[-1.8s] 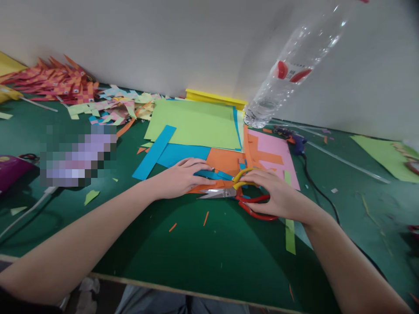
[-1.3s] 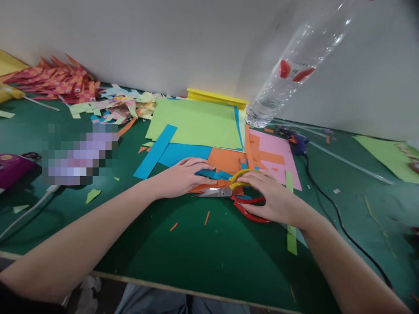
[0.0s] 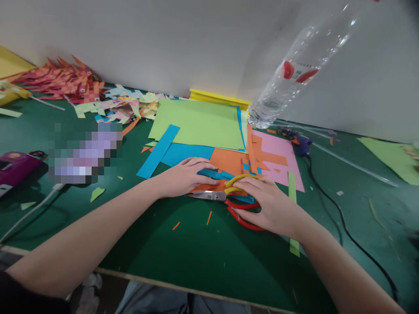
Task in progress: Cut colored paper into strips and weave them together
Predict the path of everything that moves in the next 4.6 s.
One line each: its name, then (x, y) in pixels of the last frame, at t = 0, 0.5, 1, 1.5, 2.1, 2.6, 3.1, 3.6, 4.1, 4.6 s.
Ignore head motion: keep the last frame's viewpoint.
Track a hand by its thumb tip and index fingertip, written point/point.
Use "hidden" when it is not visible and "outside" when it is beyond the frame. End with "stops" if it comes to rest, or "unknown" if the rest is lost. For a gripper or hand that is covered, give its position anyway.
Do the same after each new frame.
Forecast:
red and yellow handled scissors: (228, 198) (225, 199) (224, 203) (261, 172) (264, 172) (252, 191) (250, 203) (251, 203) (240, 201) (238, 198)
wide orange paper strip: (213, 187) (213, 187) (211, 188) (216, 190) (230, 185) (226, 183) (225, 184) (225, 184) (222, 183) (220, 184)
left hand: (204, 187)/(218, 184) (204, 187)/(219, 184) (203, 183)/(219, 184) (210, 185)/(219, 174) (226, 178)/(226, 168) (205, 180)/(210, 170) (204, 180)/(209, 171) (204, 180)/(209, 171) (206, 185)/(209, 171) (207, 189)/(209, 170)
right hand: (234, 208)/(230, 193) (231, 208)/(226, 193) (232, 213)/(225, 198) (266, 184)/(264, 168) (266, 183)/(268, 167) (258, 203)/(253, 183) (258, 214)/(249, 195) (259, 215)/(248, 196) (250, 213)/(240, 195) (248, 207)/(237, 192)

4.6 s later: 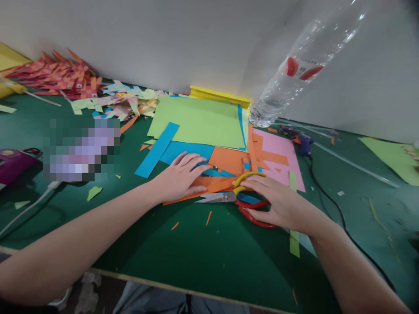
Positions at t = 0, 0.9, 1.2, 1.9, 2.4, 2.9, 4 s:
red and yellow handled scissors: (238, 198) (235, 200) (232, 201) (229, 203) (225, 204) (220, 205) (211, 208)
right hand: (248, 208)/(237, 191) (245, 210)/(235, 194) (241, 210)/(233, 194) (238, 213)/(229, 196) (233, 214)/(226, 196) (228, 217)/(222, 198) (217, 220)/(211, 201)

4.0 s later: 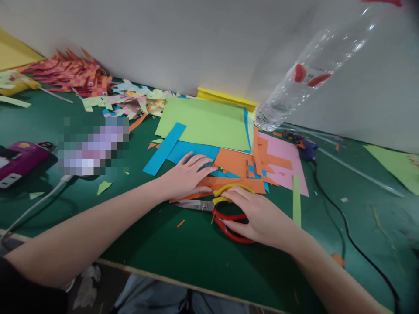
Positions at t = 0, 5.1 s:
red and yellow handled scissors: (217, 208) (262, 166)
right hand: (223, 219)/(217, 201) (263, 175)/(267, 166)

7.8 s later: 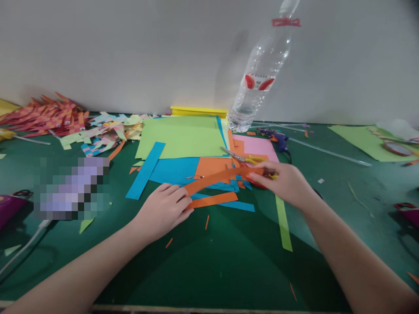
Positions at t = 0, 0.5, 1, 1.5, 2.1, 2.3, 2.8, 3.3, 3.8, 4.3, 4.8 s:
wide orange paper strip: (219, 177) (227, 201) (195, 195) (160, 179) (150, 186) (150, 184) (162, 186) (163, 184) (163, 185) (163, 182) (165, 182)
narrow orange paper strip: (206, 201) (201, 201) (199, 198) (197, 194) stops
left hand: (193, 207)/(188, 205) (193, 198)/(196, 196) (186, 174)/(194, 171) (173, 165)/(183, 165) (176, 167)/(184, 167) (179, 169)/(186, 166) (195, 193)/(195, 177) (198, 195)/(188, 163) (193, 184)/(186, 171) (191, 183)/(182, 180) (190, 182)/(179, 178)
right hand: (250, 175)/(252, 174) (224, 172)/(228, 180) (208, 182)/(206, 183) (217, 173)/(224, 181) (222, 170)/(216, 169) (214, 183)/(210, 165) (210, 194)/(207, 190) (207, 191)/(211, 181) (208, 191)/(207, 188) (204, 194)/(203, 192) (206, 192)/(205, 198)

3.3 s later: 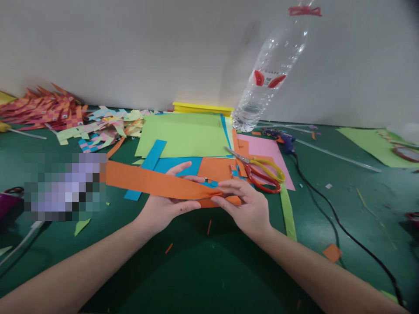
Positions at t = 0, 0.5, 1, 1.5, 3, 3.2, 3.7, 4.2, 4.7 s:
wide orange paper strip: (164, 185) (163, 187) (164, 183) (168, 183) (204, 175) (209, 172) (251, 178) (260, 173) (260, 172)
narrow orange paper strip: (206, 204) (206, 204) (206, 204) (206, 204) (206, 204) (206, 204) (206, 204) (197, 245) (188, 200)
narrow orange paper strip: hidden hidden hidden hidden (199, 265) (199, 265) (199, 265) (195, 261) (186, 195)
left hand: (202, 202)/(191, 165) (197, 189)/(189, 174) (195, 188)/(185, 183) (194, 187)/(182, 182) (176, 169)/(165, 165) (177, 172)/(166, 174) (195, 193)/(181, 170) (209, 271)/(222, 235) (183, 201)/(198, 206)
right hand: (212, 197)/(217, 186) (212, 197)/(211, 194) (208, 200)/(207, 198) (211, 198)/(209, 205) (249, 174)/(251, 182) (239, 174)/(241, 179) (226, 178)/(225, 186) (235, 171)/(233, 185) (236, 170)/(233, 184)

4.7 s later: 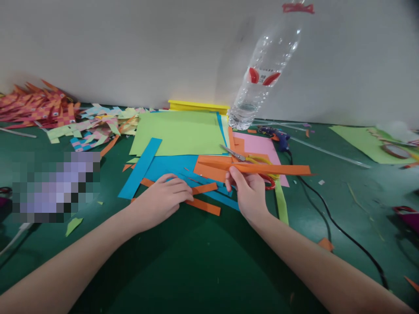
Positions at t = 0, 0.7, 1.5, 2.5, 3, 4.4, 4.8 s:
wide orange paper strip: (253, 168) (241, 175) (237, 177) (257, 185) (259, 186) (261, 186) (243, 173)
narrow orange paper strip: (182, 197) (173, 219) stops
narrow orange paper strip: (180, 193) (168, 208) stops
left hand: (177, 198)/(193, 204) (186, 184)/(189, 187) (195, 190)/(192, 185) (202, 200)/(200, 205) stops
right hand: (231, 166)/(228, 180) (216, 179)/(218, 189) (217, 181)/(218, 192) (204, 197)/(212, 202) (204, 196)/(213, 204) (203, 198)/(204, 205) (206, 190)/(210, 202)

